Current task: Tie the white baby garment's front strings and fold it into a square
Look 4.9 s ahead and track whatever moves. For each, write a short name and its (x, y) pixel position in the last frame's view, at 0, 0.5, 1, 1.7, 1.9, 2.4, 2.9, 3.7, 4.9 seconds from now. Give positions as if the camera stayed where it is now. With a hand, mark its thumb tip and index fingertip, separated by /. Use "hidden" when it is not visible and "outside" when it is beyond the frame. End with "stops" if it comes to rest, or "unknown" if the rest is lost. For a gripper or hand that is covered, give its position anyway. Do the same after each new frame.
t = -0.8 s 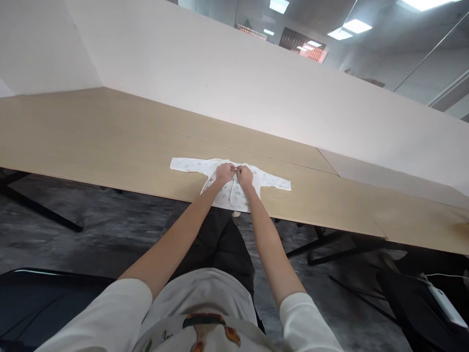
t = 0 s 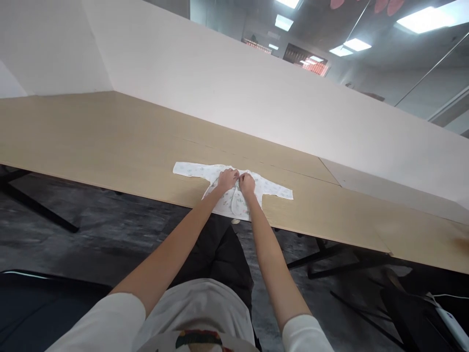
left hand: (237, 176)/(238, 177) (240, 177)/(240, 179) (237, 185)/(239, 184) (236, 184)/(238, 181) (234, 185)/(240, 181) (239, 186)/(240, 182) (238, 188)/(240, 182) (235, 195)/(234, 195) (236, 197)/(237, 193)
right hand: (242, 177)/(239, 178) (242, 176)/(239, 179) (247, 175)/(244, 175) (242, 185)/(240, 185) (242, 185)/(240, 183) (239, 182)/(239, 182) (244, 186)/(242, 182) (238, 197)/(235, 194) (245, 194)/(243, 190)

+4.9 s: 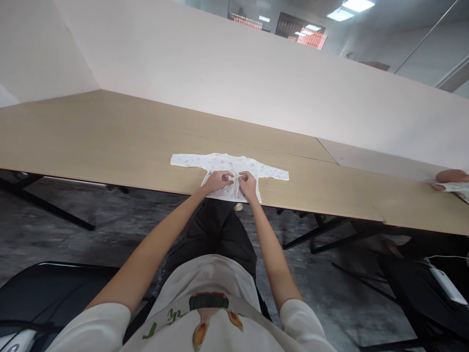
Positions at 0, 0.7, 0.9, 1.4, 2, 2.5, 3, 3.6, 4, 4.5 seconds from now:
left hand: (233, 182)/(233, 178) (231, 179)/(232, 179) (231, 177)/(231, 179) (233, 164)/(235, 163) (234, 163)/(237, 162) (235, 163)/(237, 162) (237, 162)/(237, 162) (234, 162)/(236, 163) (231, 164)/(236, 161) (230, 170)/(233, 169)
right hand: (241, 179)/(239, 175) (237, 166)/(239, 166) (241, 163)/(242, 166) (246, 164)/(244, 162) (239, 162)/(237, 163) (240, 162)/(235, 165) (239, 165)/(236, 165) (238, 165)/(237, 165) (239, 164)/(236, 164) (234, 168)/(232, 167)

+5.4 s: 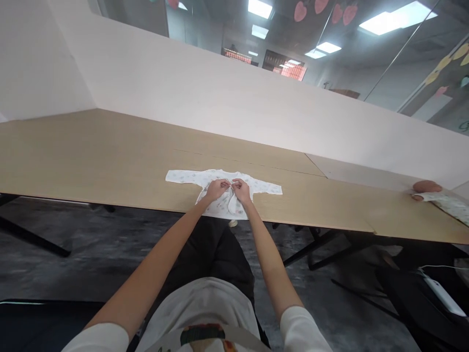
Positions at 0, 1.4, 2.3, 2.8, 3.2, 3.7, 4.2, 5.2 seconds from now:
left hand: (228, 186)/(230, 186) (230, 186)/(231, 186) (222, 186)/(227, 187) (222, 193)/(228, 195) (227, 198)/(230, 197) stops
right hand: (234, 185)/(232, 182) (233, 188)/(233, 184) (234, 188)/(229, 188) (232, 190)/(229, 189) (229, 193)/(230, 190) (233, 195)/(233, 187) (233, 194)/(232, 188) (229, 198)/(227, 192)

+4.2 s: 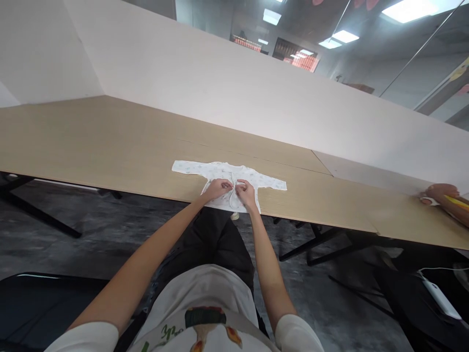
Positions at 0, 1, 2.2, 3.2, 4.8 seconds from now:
left hand: (233, 188)/(233, 188) (234, 189)/(232, 188) (232, 189)/(237, 184) (201, 165)/(199, 166) (168, 166)/(170, 166)
right hand: (237, 187)/(237, 181) (233, 190)/(231, 185) (233, 191)/(231, 189) (259, 175)/(257, 174) unknown

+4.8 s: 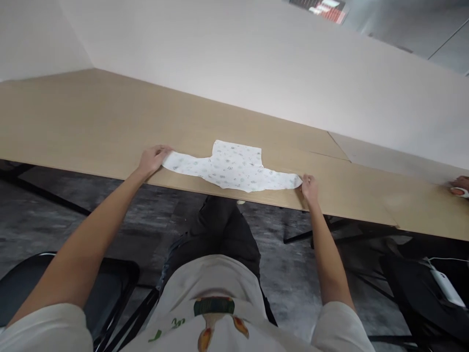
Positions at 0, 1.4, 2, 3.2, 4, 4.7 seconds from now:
left hand: (168, 151)/(170, 151) (241, 176)/(244, 171) (210, 178)/(214, 177) (214, 154)/(213, 154) stops

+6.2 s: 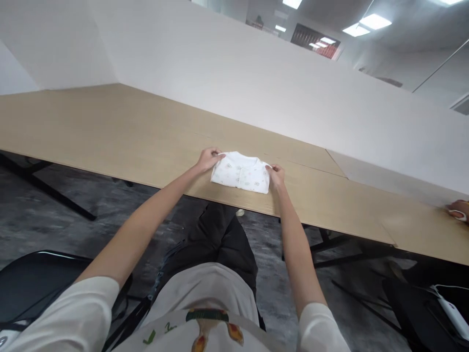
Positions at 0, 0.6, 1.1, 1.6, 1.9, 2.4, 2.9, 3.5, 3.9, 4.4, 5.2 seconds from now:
white patterned baby garment: (241, 172) (252, 164) (240, 185) stops
left hand: (224, 155)/(222, 156) (234, 126)/(228, 121) (214, 162)/(208, 159) unknown
right hand: (266, 164)/(269, 168) (288, 139)/(294, 143) unknown

